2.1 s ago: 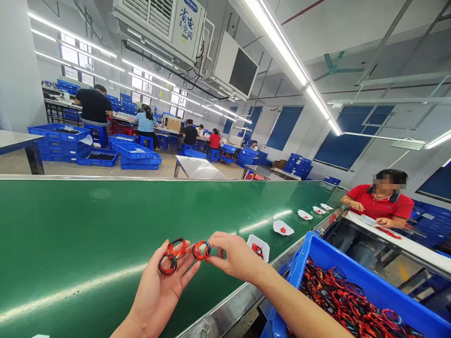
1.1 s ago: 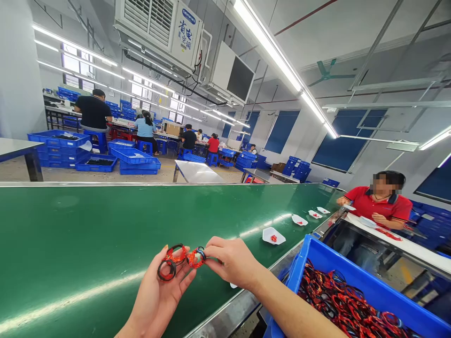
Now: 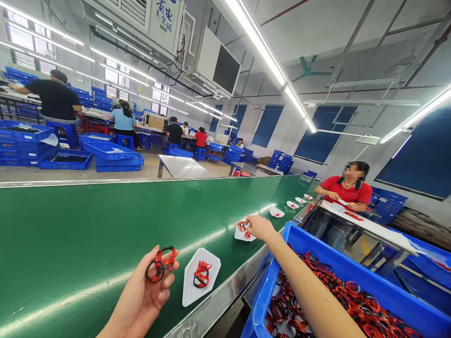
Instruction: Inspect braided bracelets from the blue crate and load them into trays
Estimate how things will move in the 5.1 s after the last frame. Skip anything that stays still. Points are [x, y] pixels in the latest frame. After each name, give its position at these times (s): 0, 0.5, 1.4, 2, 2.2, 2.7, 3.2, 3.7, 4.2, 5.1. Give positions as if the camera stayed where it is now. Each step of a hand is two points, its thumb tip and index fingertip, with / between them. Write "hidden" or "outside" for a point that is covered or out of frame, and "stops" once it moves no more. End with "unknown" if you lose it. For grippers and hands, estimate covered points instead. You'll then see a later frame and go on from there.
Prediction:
red and black braided bracelet: [243, 227] [198, 268] stops
red and black braided bracelet: [166, 257] [169, 258] [169, 254] [178, 252] [179, 253] [182, 254] [247, 217] [245, 232] stops
red and black braided bracelet: [155, 270] [160, 275] [153, 271] [153, 273] [154, 274] [155, 274] [158, 270] [168, 277] [165, 275] [175, 263]
left hand: [165, 250]/[176, 251] [168, 252]/[176, 255] [178, 255]/[172, 239] [180, 257]/[175, 242] [180, 258]/[175, 245] [182, 259]/[176, 247] [175, 253]/[177, 253] [163, 247]/[180, 252] [162, 248]/[181, 253] [172, 254]/[180, 260]
right hand: [245, 227]/[246, 225] [179, 261]/[173, 249] [183, 251]/[176, 248] [185, 247]/[180, 245] [188, 245]/[181, 245] [189, 245]/[181, 245] [247, 214]/[246, 214] [195, 243]/[187, 239] [171, 277]/[177, 283] [181, 250]/[189, 263]

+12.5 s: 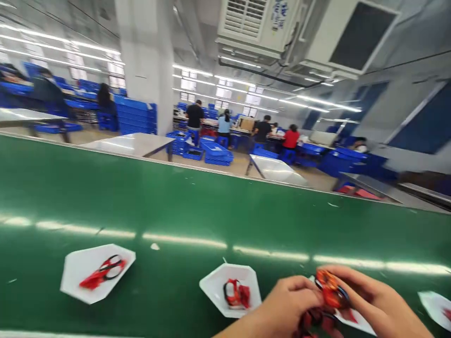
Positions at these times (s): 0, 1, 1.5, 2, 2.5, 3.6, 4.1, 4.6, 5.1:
bunch of braided bracelets: [316, 322] [333, 321] [295, 274] [315, 297] [325, 306] [322, 304] [333, 317] [330, 314] [324, 313]
red and black braided bracelet: [331, 289] [361, 275] [311, 290] [311, 290] [311, 290] [311, 290] [311, 290] hidden hidden
red and black braided bracelet: hidden hidden hidden [329, 281] [340, 282] hidden hidden [361, 317] [361, 317]
left hand: [333, 298]/[332, 298] [348, 291]/[357, 309] [295, 250]/[300, 251] [320, 267]/[326, 268] [333, 276]/[343, 286] [318, 260]/[339, 297] [331, 270]/[352, 307] [335, 270]/[348, 298] [327, 267]/[339, 302]
right hand: [329, 278]/[323, 272] [349, 274]/[335, 270] [330, 285]/[316, 280] [342, 283]/[331, 276] [348, 280]/[346, 288] [352, 289]/[341, 279] [338, 289]/[335, 298] [350, 277]/[364, 299] [349, 283]/[353, 294]

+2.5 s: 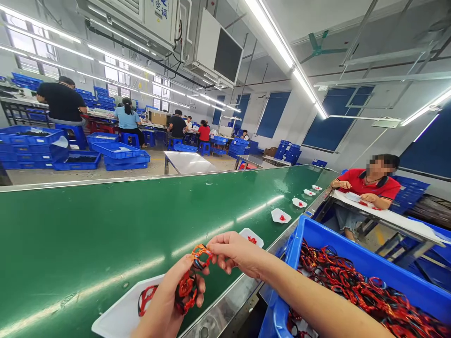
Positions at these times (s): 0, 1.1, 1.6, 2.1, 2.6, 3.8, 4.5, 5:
red and black braided bracelet: [202, 256] hidden hidden [209, 278] [209, 278] [209, 278] hidden hidden
red and black braided bracelet: hidden hidden hidden [201, 257] [201, 258] [234, 249] hidden hidden
red and black braided bracelet: hidden hidden hidden hidden hidden [187, 285] [202, 262] [206, 266]
left hand: [193, 257]/[205, 257] [185, 248]/[200, 271] [192, 252]/[208, 272] [193, 251]/[204, 268] [189, 251]/[200, 275] [185, 251]/[200, 257] [197, 262]/[205, 258] [198, 260]/[206, 260]
right hand: [207, 250]/[208, 257] [209, 257]/[205, 252] [199, 265]/[200, 272] [204, 248]/[214, 260] [205, 254]/[209, 260] [194, 290]/[197, 295] [206, 250]/[214, 265] [208, 253]/[213, 267]

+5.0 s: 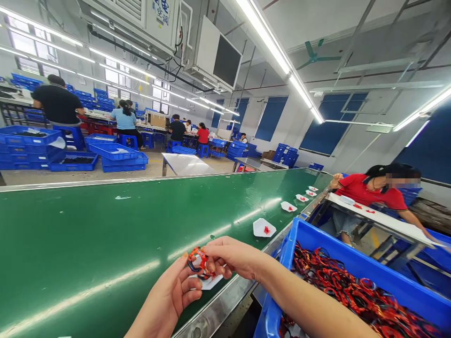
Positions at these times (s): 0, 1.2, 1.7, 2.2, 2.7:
red and black braided bracelet: [198, 262] [245, 247] stops
bunch of braided bracelets: hidden [297, 261] [314, 236] [174, 261] [170, 269]
left hand: [192, 258]/[199, 259] [200, 266]/[203, 264] [205, 272]/[206, 272] [182, 253]/[196, 255] [167, 252]/[179, 256]
right hand: [202, 251]/[206, 265] [295, 269]/[293, 256] [309, 239]/[305, 240] [177, 270]/[169, 259] [164, 294]/[163, 264]

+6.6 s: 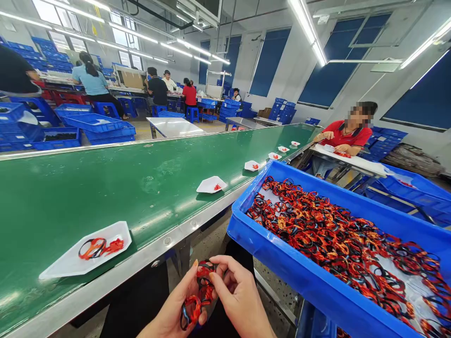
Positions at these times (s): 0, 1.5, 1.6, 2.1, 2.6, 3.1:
bunch of braided bracelets: [197, 296] [168, 272] [162, 278] [146, 282] [157, 304] [160, 303]
red and black braided bracelet: hidden [191, 260] [190, 242] [154, 208] stops
left hand: [202, 263]/[216, 269] [191, 269]/[172, 236] [171, 252]/[166, 234] [132, 249]/[156, 236] [169, 258]/[183, 259] [177, 261]/[185, 260]
right hand: [212, 273]/[208, 265] [200, 256]/[192, 253] [192, 241]/[189, 235] [163, 254]/[159, 243] [187, 254]/[185, 263] [190, 261]/[186, 266]

